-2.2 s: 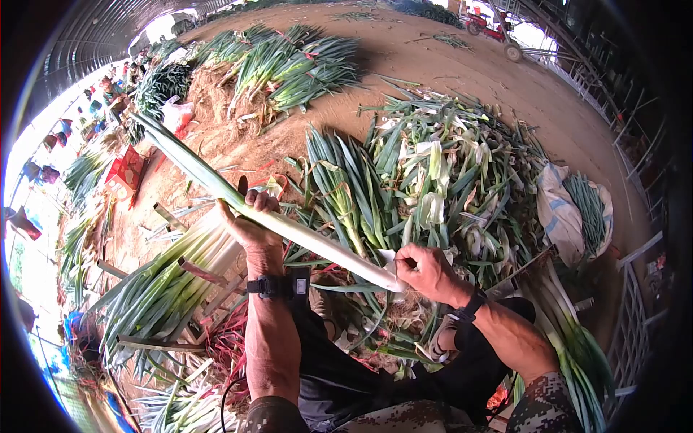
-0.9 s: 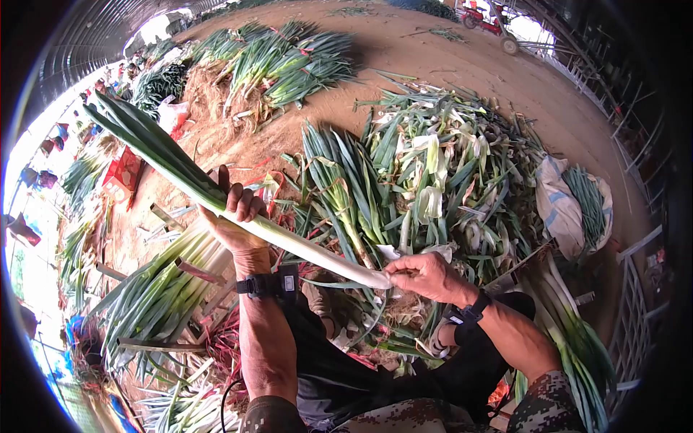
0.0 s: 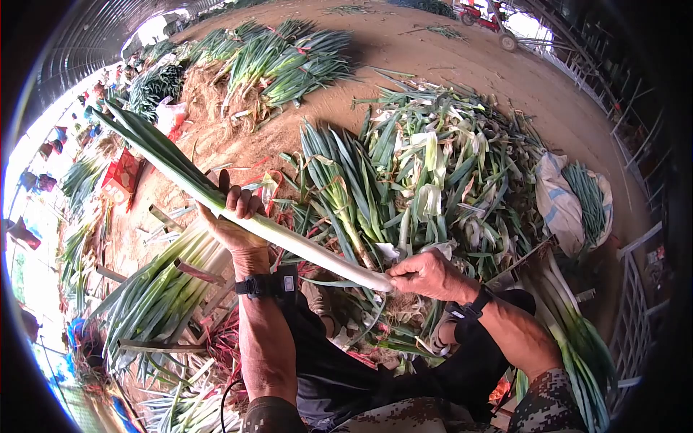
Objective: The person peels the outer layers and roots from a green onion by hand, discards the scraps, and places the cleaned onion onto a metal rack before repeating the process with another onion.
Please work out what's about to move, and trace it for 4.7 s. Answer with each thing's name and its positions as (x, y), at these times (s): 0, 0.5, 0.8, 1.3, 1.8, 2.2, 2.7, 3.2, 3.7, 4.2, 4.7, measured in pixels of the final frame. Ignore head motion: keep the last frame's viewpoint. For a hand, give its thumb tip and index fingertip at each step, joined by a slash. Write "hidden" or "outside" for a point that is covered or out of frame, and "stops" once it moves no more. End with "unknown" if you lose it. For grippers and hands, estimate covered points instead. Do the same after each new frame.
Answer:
green onion with long white stalk: (231, 213) (232, 212) (230, 217) (247, 213) (243, 217) (236, 219) (230, 228) (230, 227) (233, 230) (242, 224) (245, 221)
left hand: (196, 197)/(226, 169) (200, 198)/(229, 168) (196, 198)/(225, 164) (203, 194)/(231, 180) (191, 203)/(224, 184) (189, 206)/(222, 182) (194, 203)/(213, 186) (186, 207)/(217, 187) (191, 208)/(213, 191) (183, 224)/(207, 202) (192, 218)/(209, 207)
right hand: (398, 281)/(392, 273) (396, 280)/(395, 275) (388, 290)/(387, 288) (393, 277)/(393, 273) (400, 272)/(392, 265) (396, 280)/(392, 272) (390, 289)/(385, 284) (384, 298)/(382, 294) (410, 268)/(405, 271) (439, 236)/(434, 243) (415, 244)/(404, 263)

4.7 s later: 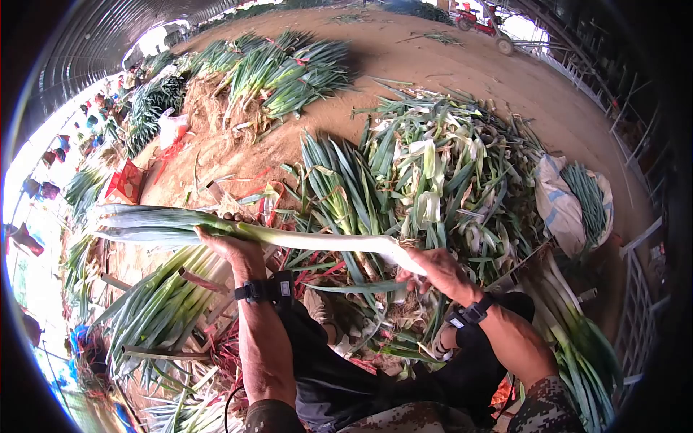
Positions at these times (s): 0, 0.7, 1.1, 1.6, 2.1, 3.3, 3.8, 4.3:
green onion with long white stalk: (247, 231) (255, 209) (288, 196) (338, 170) (359, 174) (359, 197) (305, 199) (277, 193)
thin white onion skin strip: hidden hidden hidden hidden hidden hidden (398, 243) (407, 283)
left hand: (196, 228)/(213, 217) (222, 200)/(240, 180) (262, 186)/(284, 166) (347, 201)/(352, 200) (354, 203)/(367, 212) (371, 212)/(375, 207) (292, 190)/(317, 192) (261, 193)/(301, 195)
right hand: (410, 250)/(401, 269) (392, 258)/(390, 245) (340, 278)/(340, 248) (370, 259)/(376, 252) (377, 265)/(367, 271) (389, 243)/(388, 239) (411, 223)/(402, 224) (396, 258)/(392, 254)

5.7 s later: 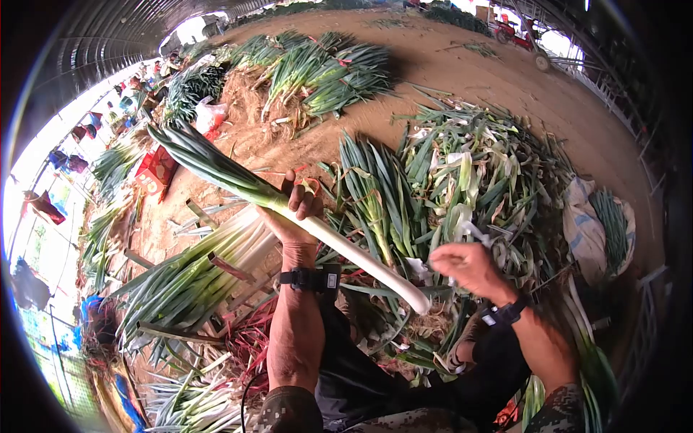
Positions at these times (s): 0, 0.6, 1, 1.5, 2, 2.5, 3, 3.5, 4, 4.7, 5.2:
green onion with long white stalk: (286, 207) (290, 208) (310, 193) (313, 197) (301, 207) (284, 211) (297, 214) (286, 202) (329, 183) (473, 254) (603, 325)
left hand: (253, 194)/(294, 170) (255, 194)/(292, 168) (289, 181)/(310, 171) (307, 181)/(306, 176) (281, 192)/(284, 190) (276, 197)/(274, 196) (268, 198)/(279, 197) (263, 193)/(294, 168) (312, 187)/(338, 160) (463, 228)/(462, 218) (503, 229)/(499, 225)
right hand: (436, 266)/(434, 257) (414, 282)/(412, 275) (397, 268)/(401, 248) (405, 271)/(412, 265) (461, 279)/(466, 274) (461, 260)/(461, 254) (441, 265)/(450, 268) (474, 254)/(468, 244) (427, 266)/(424, 249) (476, 269)/(474, 223) (601, 349)/(612, 321)

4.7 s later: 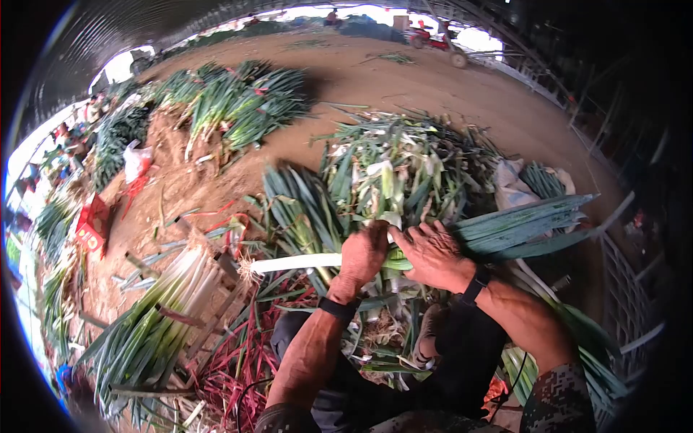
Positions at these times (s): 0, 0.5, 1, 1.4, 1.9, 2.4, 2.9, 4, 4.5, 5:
green onion with long white stalk: (403, 257) (560, 286) (564, 326) (563, 333) (551, 317) stops
left hand: (386, 235)/(383, 226) (429, 227)/(425, 224) (419, 250)/(414, 252) (408, 263)/(402, 265) (421, 264)/(419, 267) (414, 261)/(413, 260) (416, 268)/(414, 263) stops
right hand: (409, 271)/(395, 228) (567, 307)/(570, 280) (566, 334)/(568, 322) (565, 339)/(567, 331) (557, 322)/(559, 321) (498, 255)/(500, 254) (501, 268)/(506, 255) (532, 229)/(530, 223) (512, 263)/(511, 263) (500, 269)/(503, 272)

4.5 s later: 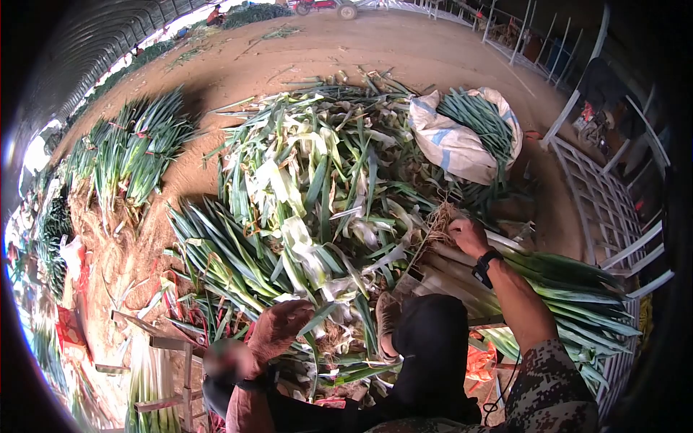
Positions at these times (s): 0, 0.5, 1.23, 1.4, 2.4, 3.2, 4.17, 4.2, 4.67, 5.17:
green onion with fanned leaves: (222, 267) (222, 267) (222, 267) (222, 267) (222, 267) (230, 279) (226, 266) (225, 268) (180, 260) (264, 219)
left hand: (309, 316)/(309, 307) (311, 314)/(311, 306) (299, 322)/(298, 312) (301, 325)/(298, 317) (235, 314)/(239, 302) (262, 311)/(264, 312) (264, 303)/(268, 297) (270, 310)/(270, 303) (207, 390)/(204, 363) (304, 363)/(294, 340)
right hand: (452, 232)/(450, 232) (440, 240)/(445, 242) (436, 215)/(443, 212) (441, 221)/(442, 217) (433, 218)/(433, 218) (264, 275)/(255, 267) (257, 270)/(249, 265) (256, 270)/(249, 266) (246, 279)/(238, 277) (253, 258)/(251, 254)

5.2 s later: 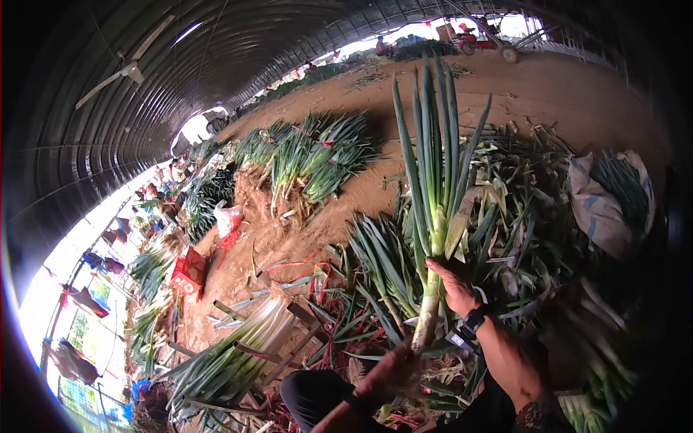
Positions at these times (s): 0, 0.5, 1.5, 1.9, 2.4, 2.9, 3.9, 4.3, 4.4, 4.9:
green onion with fanned leaves: (436, 244) (413, 241) (390, 258) (382, 262) (348, 272) (299, 279) (287, 285) (297, 271) (306, 271) (334, 269)
wilted outer onion leaves: (459, 222) (444, 226) (425, 248) (412, 251) (411, 263) (402, 333) (442, 380) (448, 243) hidden hidden
left hand: (426, 358)/(426, 340) (404, 327)/(409, 328) (403, 310)/(393, 298) (375, 294)/(391, 298) (342, 271)/(347, 268) (278, 271)/(284, 266) (270, 284)/(276, 279) (279, 275)/(285, 268) (285, 275)/(291, 266) (315, 273)/(320, 267)
right hand: (429, 264)/(427, 262) (419, 268)/(414, 269) (406, 271)/(406, 281) (402, 274)/(405, 284) (407, 273)/(400, 291) (398, 362)/(411, 347) (464, 393)/(485, 385) (419, 280)/(421, 249) (390, 293)/(390, 274) (339, 294)/(352, 289)

